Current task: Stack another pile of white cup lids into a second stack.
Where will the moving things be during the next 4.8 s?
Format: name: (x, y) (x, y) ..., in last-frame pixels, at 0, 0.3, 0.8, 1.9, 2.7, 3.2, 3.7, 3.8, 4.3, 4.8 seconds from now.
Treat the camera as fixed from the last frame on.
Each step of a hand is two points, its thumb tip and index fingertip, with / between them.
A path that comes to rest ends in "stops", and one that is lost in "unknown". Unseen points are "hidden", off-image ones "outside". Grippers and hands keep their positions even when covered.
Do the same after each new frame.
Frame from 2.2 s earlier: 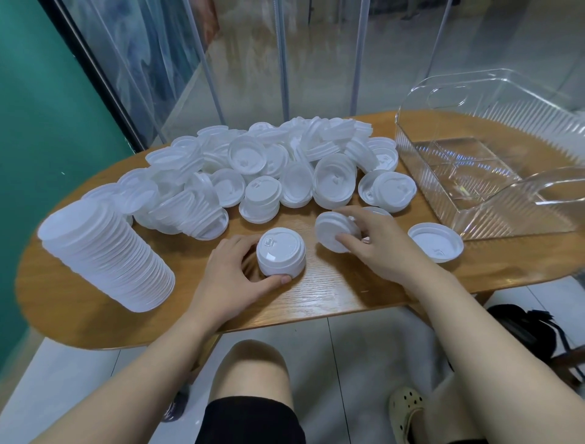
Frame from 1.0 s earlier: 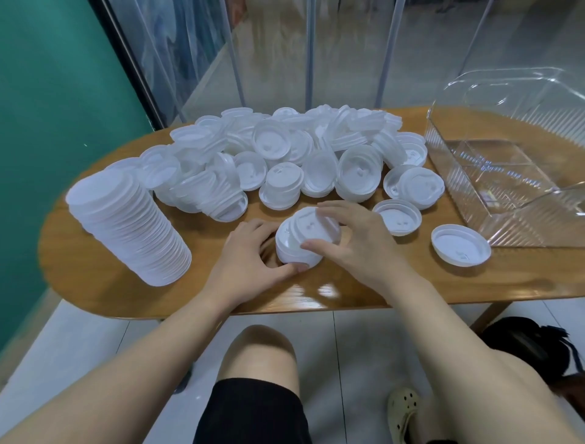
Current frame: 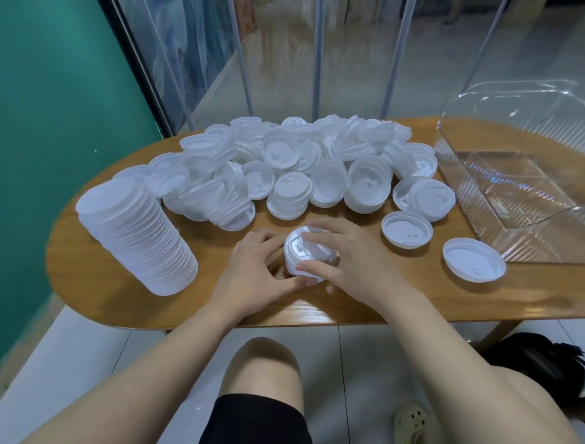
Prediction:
white cup lid: (407, 229) (407, 229) (402, 229) (363, 260) (320, 237) (310, 245) stops
white cup lid: (473, 260) (473, 260) (473, 260) (473, 260) (473, 260) (473, 260) (473, 260) (473, 260) (435, 246) (388, 244)
right hand: (300, 264)/(302, 235) (300, 262)/(302, 236) (381, 241)/(396, 216) (367, 237)/(371, 226) (314, 257)/(320, 225) (304, 264)/(309, 233) (389, 240)/(387, 229) (412, 249)/(416, 238) (412, 247)/(414, 254) (403, 224)/(396, 226)

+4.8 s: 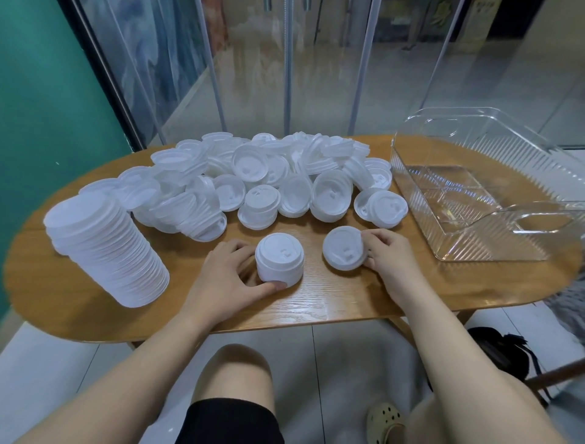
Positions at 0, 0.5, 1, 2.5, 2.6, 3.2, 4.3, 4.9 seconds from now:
white cup lid: (345, 248) (336, 258) (306, 237) (278, 246) stops
white cup lid: (331, 192) (331, 192) (331, 192) (328, 195) (328, 201) (330, 211) (358, 251) (357, 258)
right hand: (361, 231)/(355, 232) (325, 271)/(343, 244) (303, 253)/(315, 229) (324, 219)/(321, 215) (325, 220)/(320, 220) (331, 225)/(328, 228) (358, 225)/(354, 221) (340, 276)/(349, 236)

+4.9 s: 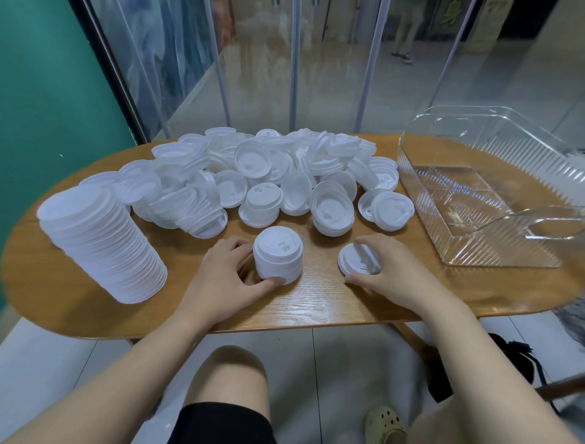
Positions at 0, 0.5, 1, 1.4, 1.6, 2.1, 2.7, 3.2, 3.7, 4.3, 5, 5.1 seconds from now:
white cup lid: (360, 260) (289, 240) (279, 245) (279, 244) (279, 244) (279, 244) (279, 244) (279, 244) hidden hidden hidden hidden
white cup lid: (333, 211) (333, 211) (333, 211) (330, 208) (334, 208) (351, 212) (346, 209) (335, 198) (282, 238) (279, 243) stops
right hand: (342, 278)/(352, 237) (273, 255)/(285, 218) (272, 243)/(281, 214) (314, 224)/(338, 189) (319, 219)/(339, 188) (348, 201)/(352, 227) (331, 223)/(355, 190) (321, 218)/(345, 188) (274, 261)/(285, 222) (272, 270)/(283, 225) (281, 255)/(288, 221) (281, 257)/(287, 224)

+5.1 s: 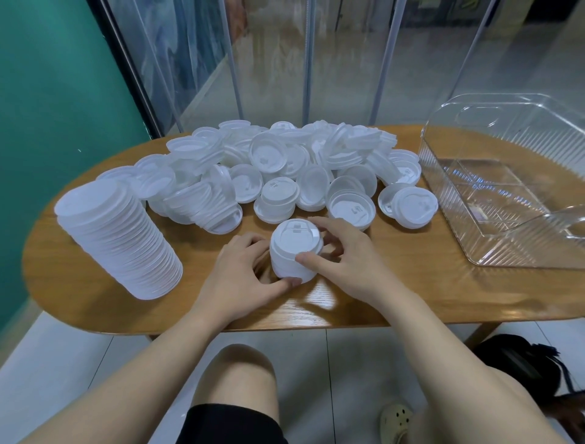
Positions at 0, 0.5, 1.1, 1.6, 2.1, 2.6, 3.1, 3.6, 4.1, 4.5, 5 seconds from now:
white cup lid: (351, 210) (348, 206) (356, 213) (354, 219) (356, 216) (304, 230) (296, 238) stops
white cup lid: (345, 189) (345, 189) (345, 189) (345, 189) (345, 189) (345, 189) (345, 189) (342, 193) (355, 206) (371, 214) (351, 198)
right hand: (299, 255)/(304, 220) (360, 226)/(355, 225) (378, 209)/(381, 192) (343, 233)/(364, 210) (337, 231)/(369, 205) (288, 246)/(309, 212) (281, 263)/(303, 219) (322, 208)/(344, 171) (338, 218)/(359, 179) (356, 229)/(378, 196) (337, 218)/(361, 178)

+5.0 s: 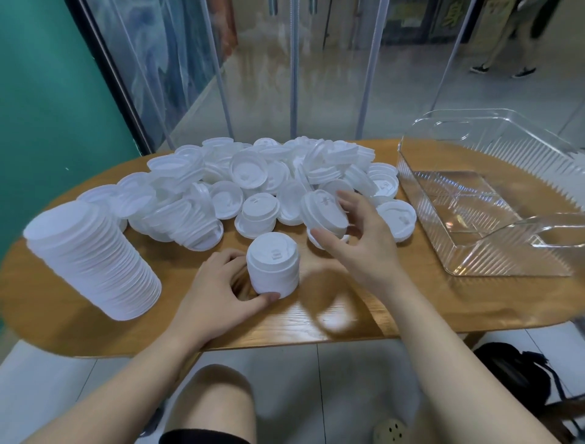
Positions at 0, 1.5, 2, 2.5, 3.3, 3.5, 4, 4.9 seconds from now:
white cup lid: (324, 213) (273, 246) (273, 246) (273, 246) (273, 246) (273, 246) hidden hidden
white cup lid: (319, 238) (330, 224) (339, 222) (339, 230) (337, 238) (338, 238) (274, 238) (273, 244)
white cup lid: hidden (327, 230) (343, 222) (345, 229) (315, 257) (315, 257) (315, 257) (327, 256)
right hand: (311, 234)/(334, 194) (330, 242)/(330, 224) (325, 237)/(340, 237) (320, 235)/(343, 242) (321, 248)/(340, 219) (318, 252)/(338, 221) (257, 260)/(280, 217) (322, 271)/(320, 243)

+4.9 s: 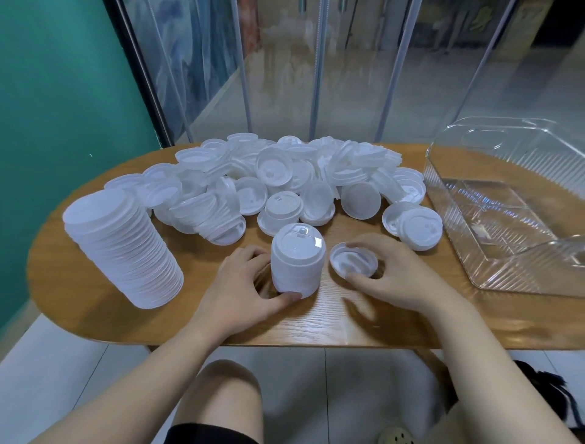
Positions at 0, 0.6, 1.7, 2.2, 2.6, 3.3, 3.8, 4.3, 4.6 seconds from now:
white cup lid: (354, 260) (366, 266) (297, 240) (298, 242) (297, 242) (297, 242) hidden hidden hidden
white cup lid: (420, 226) (420, 226) (420, 226) (420, 226) (417, 223) (410, 218) (309, 235) (298, 241) (298, 239)
right hand: (346, 275)/(345, 246) (367, 255)/(380, 233) (287, 262)/(301, 217) (290, 269)/(305, 219) (374, 230)/(388, 205) (392, 231)/(416, 206) (296, 258)/(311, 218) (285, 262)/(296, 223) (293, 260)/(302, 217)

